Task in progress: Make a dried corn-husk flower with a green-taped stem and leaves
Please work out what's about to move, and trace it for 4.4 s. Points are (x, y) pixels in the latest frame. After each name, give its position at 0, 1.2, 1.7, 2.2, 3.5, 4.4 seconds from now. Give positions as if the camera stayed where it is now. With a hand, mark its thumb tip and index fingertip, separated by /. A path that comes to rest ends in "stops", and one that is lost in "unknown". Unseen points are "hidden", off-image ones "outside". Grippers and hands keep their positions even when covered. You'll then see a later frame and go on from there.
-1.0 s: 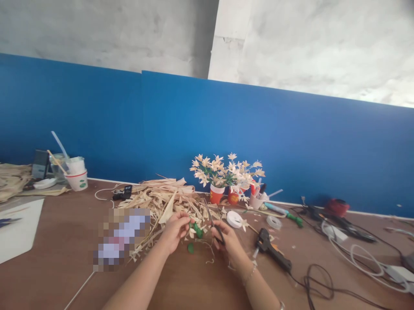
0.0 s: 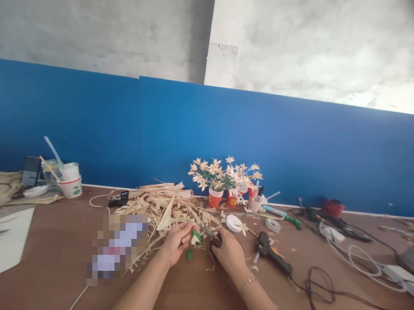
black-handled scissors: (213, 238) (212, 250) (209, 250) (209, 252) (208, 254) (208, 249)
left hand: (194, 224)/(195, 230) (198, 234)/(198, 239) (196, 240)/(196, 243) (195, 240)/(194, 242) (195, 240)/(193, 242) (194, 229)/(193, 232)
right hand: (217, 246)/(215, 234) (202, 253)/(202, 248) (201, 257)/(201, 251) (201, 258)/(202, 257) (201, 257)/(202, 257) (212, 242)/(206, 233)

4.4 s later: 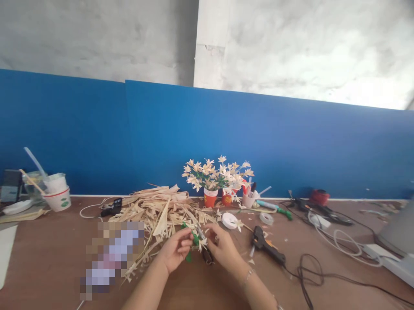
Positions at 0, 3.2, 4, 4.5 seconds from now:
wide tapered corn husk piece: (162, 223) (164, 209) (192, 204) (190, 227)
left hand: (191, 230)/(190, 233) (156, 212)/(157, 208) (171, 217)/(169, 215) (193, 222)/(188, 229)
right hand: (209, 242)/(203, 233) (162, 223)/(159, 226) (198, 211)/(199, 201) (196, 221)/(197, 213)

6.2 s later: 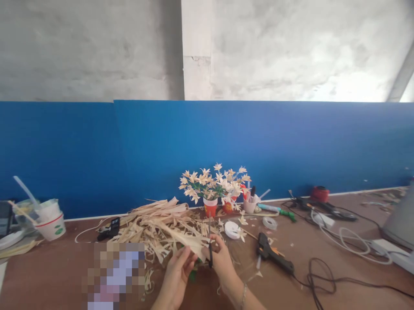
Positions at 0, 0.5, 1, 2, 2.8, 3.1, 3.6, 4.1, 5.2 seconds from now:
black-handled scissors: (210, 248) (210, 251) (209, 260) (204, 268) (204, 268) (204, 269) (207, 270) (209, 271) (208, 276)
wide tapered corn husk piece: (188, 241) (184, 250) (168, 246) (171, 247) (170, 245) (171, 245) (173, 244) (174, 243) (171, 242)
left hand: (191, 249)/(189, 248) (198, 252)/(196, 252) (178, 239)/(180, 246) (180, 239)/(183, 251) (180, 238)/(182, 252) (180, 237)/(183, 251) (183, 237)/(185, 252) (184, 239)/(184, 254) (179, 237)/(181, 255)
right hand: (200, 248)/(207, 241) (199, 252)/(206, 245) (199, 258)/(204, 256) (194, 273)/(198, 272) (196, 274)/(200, 275) (197, 276)/(201, 275) (201, 281)/(205, 280) (203, 283)/(209, 283) (202, 290)/(206, 285)

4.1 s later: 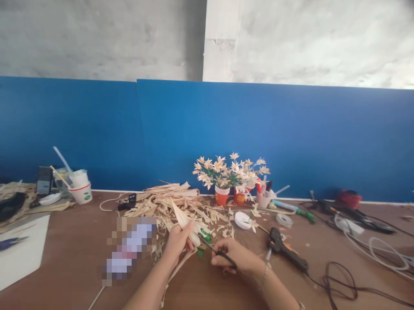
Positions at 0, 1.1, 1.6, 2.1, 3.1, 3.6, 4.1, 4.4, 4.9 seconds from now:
wide tapered corn husk piece: (185, 223) (182, 221) (182, 221) (179, 222) (179, 224) (176, 222) (181, 221) stops
left hand: (195, 221)/(194, 234) (190, 218)/(190, 234) (190, 219)/(189, 234) (188, 218)/(190, 232) (190, 219)/(191, 226) (190, 221)/(189, 223) (192, 222)/(193, 225) stops
right hand: (211, 262)/(216, 263) (209, 268)/(213, 265) (208, 266)/(213, 264) (208, 261)/(214, 260) (207, 259)/(212, 258) stops

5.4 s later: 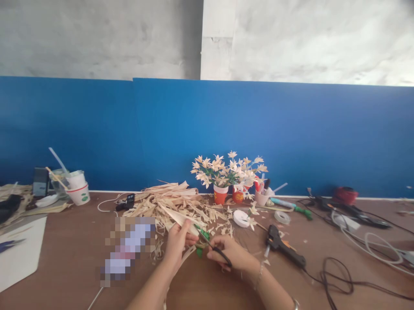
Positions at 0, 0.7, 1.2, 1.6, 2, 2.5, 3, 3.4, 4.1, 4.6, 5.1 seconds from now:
left hand: (191, 220)/(191, 224) (195, 222)/(194, 228) (190, 219)/(189, 227) (190, 220)/(190, 229) (190, 220)/(190, 229) (190, 219)/(190, 229) (190, 221)/(189, 233) (188, 220)/(188, 233) (189, 220)/(189, 233) (189, 221)/(190, 229) (190, 221)/(190, 229)
right hand: (206, 256)/(211, 257) (213, 261)/(217, 261) (212, 264)/(215, 263) (211, 265)/(214, 264) (212, 265)/(214, 265) (213, 263)/(216, 263) (212, 262)/(215, 262) (211, 261)/(215, 260) (210, 260)/(213, 259) (209, 257)/(212, 256) (208, 257)/(211, 257)

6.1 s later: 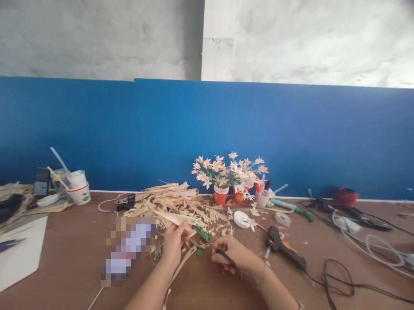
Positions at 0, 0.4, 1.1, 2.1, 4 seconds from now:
black-handled scissors: (218, 251) (218, 251) (218, 251) (219, 253) (227, 247)
wide tapered corn husk piece: (176, 220) (186, 214) (187, 215) (190, 218) (178, 216)
left hand: (188, 222)/(187, 224) (190, 222)/(190, 231) (192, 223)/(191, 231) (196, 224)/(194, 234) (184, 222)/(184, 227)
right hand: (213, 259)/(215, 258) (212, 261)/(215, 260) (211, 261)/(215, 260) (215, 262)/(216, 261) (221, 256)/(221, 255)

